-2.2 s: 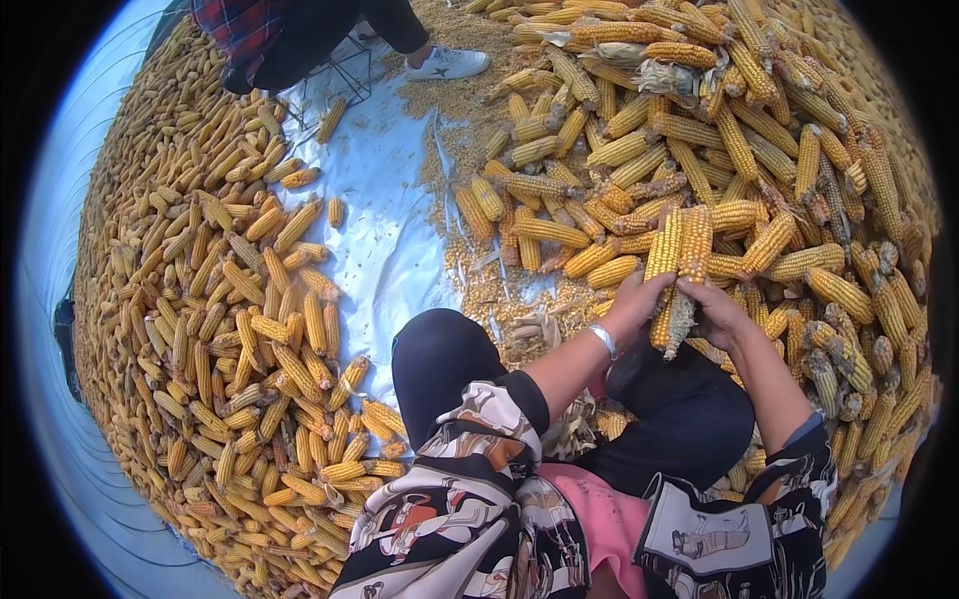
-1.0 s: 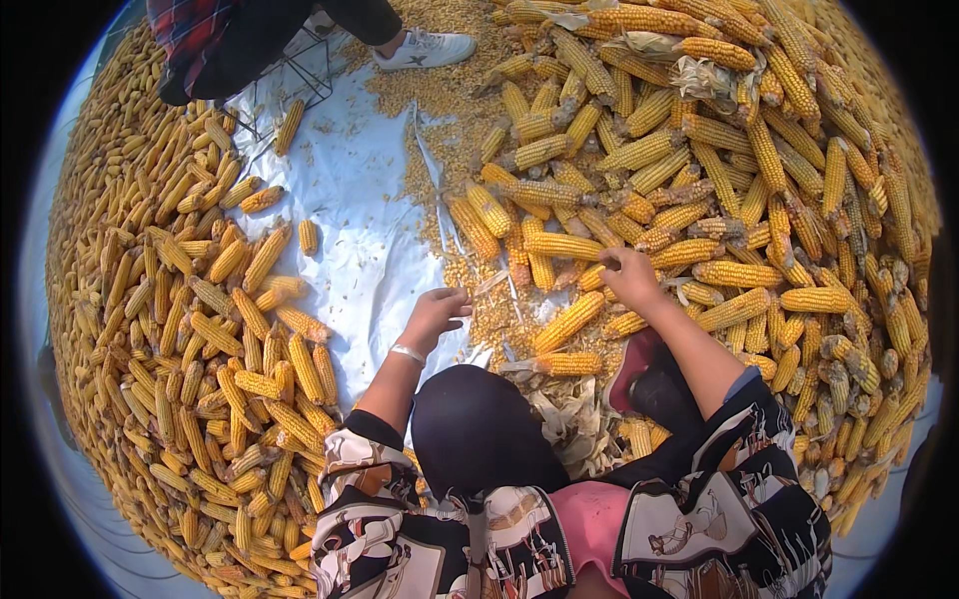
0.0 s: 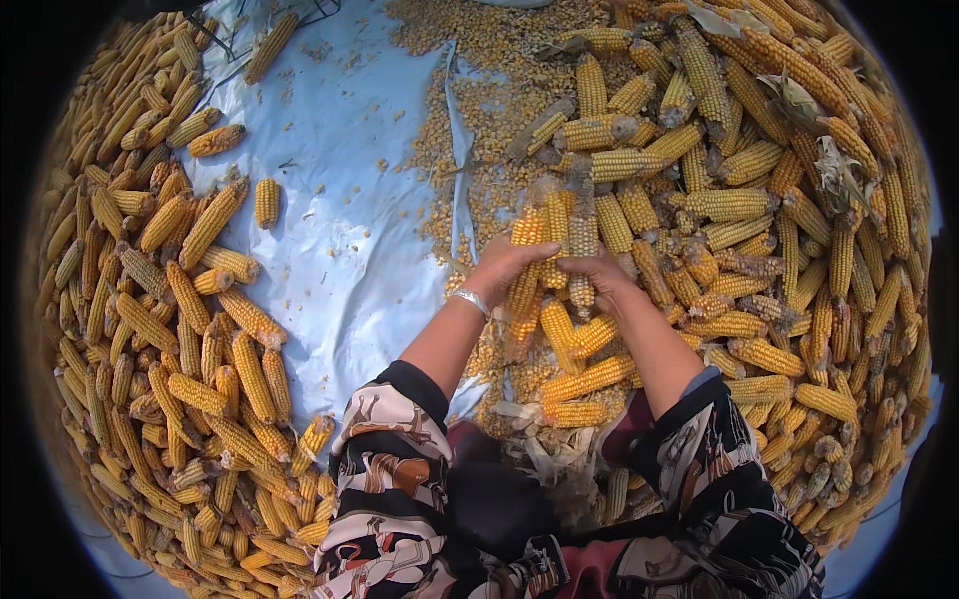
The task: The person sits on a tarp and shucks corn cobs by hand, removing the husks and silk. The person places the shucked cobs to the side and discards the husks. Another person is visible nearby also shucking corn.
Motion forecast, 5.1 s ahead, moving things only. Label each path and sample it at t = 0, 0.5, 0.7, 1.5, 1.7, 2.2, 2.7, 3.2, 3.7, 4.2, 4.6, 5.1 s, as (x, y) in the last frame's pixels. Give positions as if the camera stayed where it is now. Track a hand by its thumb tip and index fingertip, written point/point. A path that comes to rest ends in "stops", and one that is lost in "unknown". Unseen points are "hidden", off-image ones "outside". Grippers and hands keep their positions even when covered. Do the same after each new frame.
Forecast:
bunch of yellow corn cobs: (551, 247) (587, 372) (396, 335) hidden hidden hidden hidden hidden hidden hidden hidden hidden
bunch of yellow corn cobs: hidden hidden hidden (599, 329) (616, 316) (575, 346) (609, 250) (597, 312) (84, 297) hidden hidden hidden
bunch of yellow corn cobs: (587, 380) (587, 380) (587, 380) (587, 380) (587, 380) (587, 380) (587, 380) (587, 380) (587, 380) (587, 380) (567, 379) (579, 435)
left hand: (554, 247)/(550, 244) (594, 360)/(599, 351) (358, 307)/(397, 293) (574, 361)/(569, 324) (604, 345)/(605, 292) (589, 354)/(585, 315) (604, 250)/(607, 256) (590, 304)/(594, 308) (83, 369)/(96, 280) (470, 393)/(469, 385) (538, 405)/(527, 368) (566, 334)/(583, 318)
right hand: (556, 256)/(577, 241) (614, 378)/(598, 362) (432, 358)/(426, 318) (666, 352)/(680, 328) (671, 303)/(699, 247) (659, 299)/(672, 249) (621, 267)/(645, 232) (613, 328)/(608, 315) (98, 364)/(140, 147) (654, 357)/(656, 341) (598, 368)/(587, 351) (609, 453)/(594, 429)

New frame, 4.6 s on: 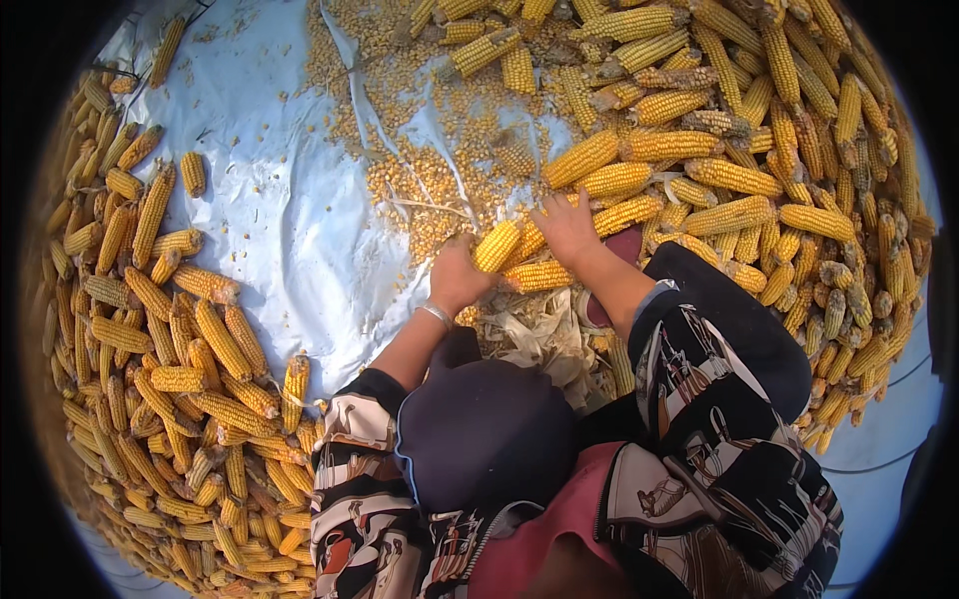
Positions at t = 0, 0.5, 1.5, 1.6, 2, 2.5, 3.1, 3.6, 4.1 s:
bunch of yellow corn cobs: (521, 243) (553, 300) (637, 316) (619, 346) hidden hidden hidden hidden hidden
bunch of yellow corn cobs: hidden hidden hidden hidden hidden (737, 178) (737, 178) (729, 181) (681, 159)
left hand: (498, 276)/(476, 241) (505, 195)/(520, 177) (643, 328)/(641, 325) (625, 355)/(630, 344) unknown
right hand: (554, 227)/(537, 212) (591, 313)/(567, 290) (641, 333)/(620, 317) (621, 352)/(598, 336) unknown

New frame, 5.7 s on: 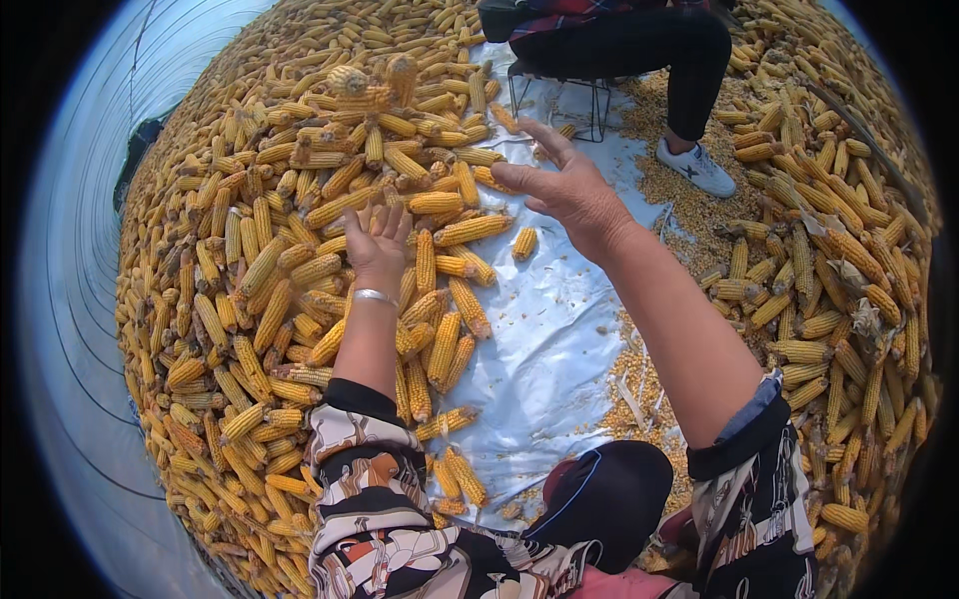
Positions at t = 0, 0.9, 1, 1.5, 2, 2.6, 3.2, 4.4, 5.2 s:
bunch of yellow corn cobs: hidden (730, 427) (733, 429) (715, 338) (685, 409) (649, 442) hidden hidden hidden
yellow corn cob: hidden (719, 451) (720, 453) (714, 451) (740, 456) (661, 447) hidden hidden hidden
short yellow corn cob: hidden hidden hidden hidden hidden hidden hidden (725, 376) (720, 401)
left hand: (365, 210)/(391, 204) (708, 432)/(721, 412) (713, 435)/(728, 414) (703, 357)/(709, 334) (682, 421)/(687, 411) (647, 441)/(650, 445) (570, 340)/(570, 337) (735, 357)/(739, 328) (742, 353)/(734, 334)
right hand: (532, 184)/(545, 142) (716, 476)/(709, 461) (715, 475)/(708, 461) (716, 488)/(713, 473) (743, 465)/(736, 451) (663, 439)/(647, 438) (648, 420)/(651, 407) (722, 372)/(732, 375) (744, 390)/(752, 415)

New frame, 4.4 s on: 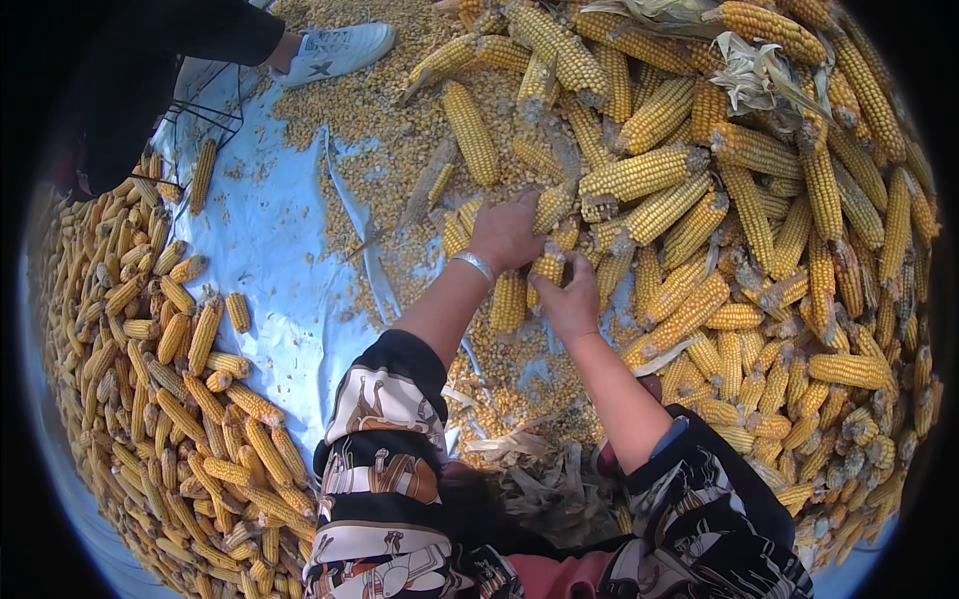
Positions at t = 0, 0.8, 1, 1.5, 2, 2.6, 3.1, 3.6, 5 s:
large yellow corn cob: (470, 132) (470, 132) (470, 132) (470, 132) (477, 153) (413, 261) (429, 449) hidden hidden
short yellow corn cob: (547, 273) (571, 294) (578, 300) (565, 314) (559, 318) (557, 307) (501, 438) hidden hidden
bunch of yellow corn cobs: (551, 207) (554, 190) (551, 210) (532, 237) stops
left hand: (545, 240)/(529, 192) (557, 220)/(533, 200) (559, 256)/(532, 232) (512, 241)/(488, 210) (489, 196)/(459, 164) (444, 299)/(440, 256) (470, 428)/(482, 414) (205, 415)/(207, 395) (504, 369)/(499, 339)
right hand: (535, 278)/(561, 259) (593, 268)/(634, 276) (590, 265)/(622, 274) (549, 334)/(575, 320) (548, 334)/(584, 313) (554, 337)/(563, 291) (469, 445)/(475, 406) (324, 476)/(308, 439) (552, 377)/(562, 352)

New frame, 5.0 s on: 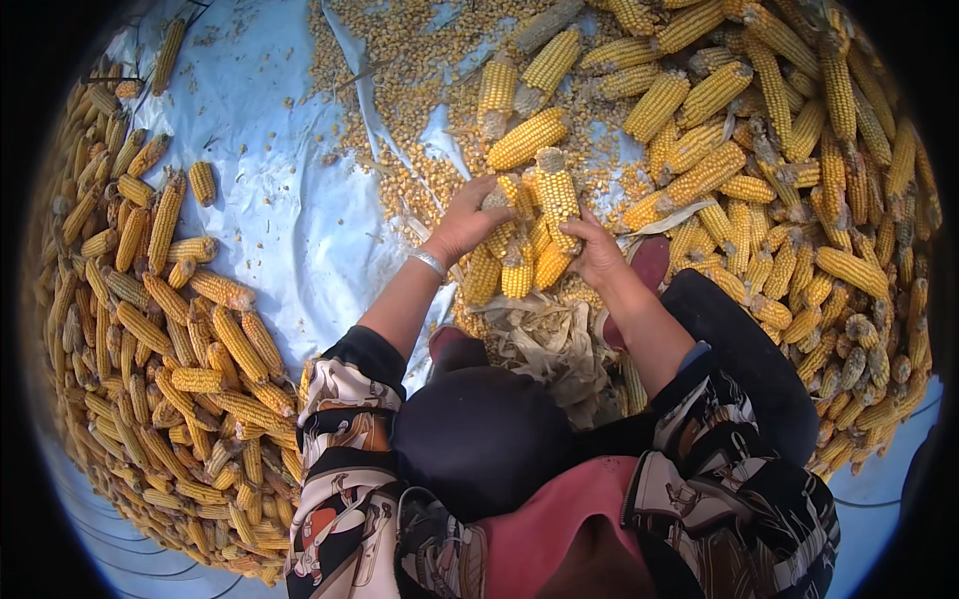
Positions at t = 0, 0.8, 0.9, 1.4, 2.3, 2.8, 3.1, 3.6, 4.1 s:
bunch of yellow corn cobs: (532, 217) (511, 241) (384, 245) hidden hidden hidden hidden hidden hidden
bunch of yellow corn cobs: (527, 90) (527, 90) (527, 90) (527, 90) (554, 106) (493, 143) (491, 174) (159, 237) hidden
left hand: (512, 211)/(502, 183) (501, 229)/(515, 223) (380, 223)/(405, 201) (234, 288)/(239, 271) (558, 112)/(546, 80) (500, 120)/(488, 102) (464, 150)/(486, 147) (169, 296)/(185, 245) (416, 313)/(403, 286)
right hand: (564, 222)/(568, 203) (528, 227)/(544, 208) (400, 222)/(415, 192) (412, 194)/(417, 159) (551, 155)/(570, 141) (523, 171)/(525, 167) (540, 182)/(523, 178) (165, 213)/(166, 201) (551, 252)/(565, 226)

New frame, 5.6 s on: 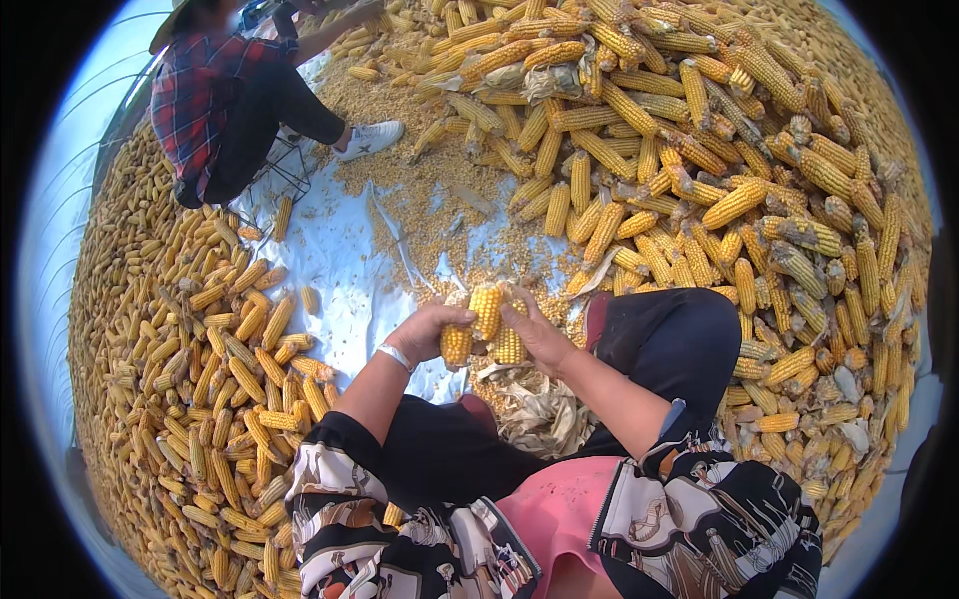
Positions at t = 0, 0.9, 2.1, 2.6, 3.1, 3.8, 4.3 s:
left hand: (471, 317)/(487, 315) (151, 463)/(163, 433) (519, 314)/(514, 314) (568, 488)/(564, 488) (579, 475)/(569, 476) (571, 478)/(565, 478) (577, 484)/(571, 485)
right hand: (506, 306)/(508, 292) (248, 508)/(188, 415) (652, 174)/(661, 156) unknown

